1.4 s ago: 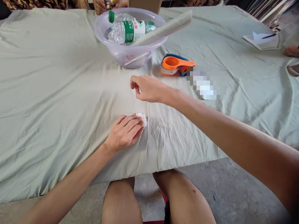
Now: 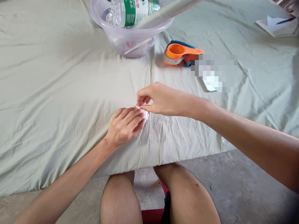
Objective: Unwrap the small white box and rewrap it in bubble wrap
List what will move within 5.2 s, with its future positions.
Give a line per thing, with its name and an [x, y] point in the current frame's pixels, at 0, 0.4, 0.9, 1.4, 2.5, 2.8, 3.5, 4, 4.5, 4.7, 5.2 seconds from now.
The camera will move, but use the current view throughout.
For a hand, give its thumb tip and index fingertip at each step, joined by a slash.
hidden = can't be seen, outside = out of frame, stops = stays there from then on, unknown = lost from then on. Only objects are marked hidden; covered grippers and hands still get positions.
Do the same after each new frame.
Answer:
small white box in bubble wrap: [141, 115] [139, 113] [140, 113] [140, 113] [136, 113] [138, 111] [139, 114] [140, 113] [138, 108] stops
left hand: [141, 116]/[145, 118] [139, 114]/[141, 116] [142, 115]/[141, 120] [143, 115]/[141, 120] [141, 119]/[138, 99] [128, 114]/[126, 88] [143, 119]/[140, 101] [143, 115]/[138, 104] [126, 99]/[128, 100] [127, 99]/[129, 102] [131, 102]/[128, 103]
right hand: [143, 106]/[141, 110] [143, 111]/[139, 113] [159, 77]/[154, 85] [126, 90]/[132, 97] [145, 80]/[137, 88] [153, 85]/[142, 86] [155, 85]/[144, 89] [154, 85]/[144, 90] [152, 86]/[143, 91] [151, 86]/[143, 90] [144, 98]/[141, 99]

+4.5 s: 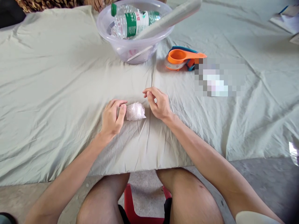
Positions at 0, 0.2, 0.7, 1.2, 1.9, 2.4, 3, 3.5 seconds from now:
left hand: [123, 104]/[127, 104] [125, 104]/[129, 106] [130, 107]/[128, 107] [137, 115]/[129, 100] [139, 121]/[135, 101] [129, 113]/[132, 99] [126, 114]/[136, 100] [127, 113]/[134, 96]
right hand: [149, 91]/[142, 96] [148, 91]/[142, 95] [141, 103]/[140, 104] [136, 115]/[134, 97] [138, 112]/[134, 107] [136, 112]/[133, 108] [141, 107]/[140, 111] [141, 106]/[141, 110]

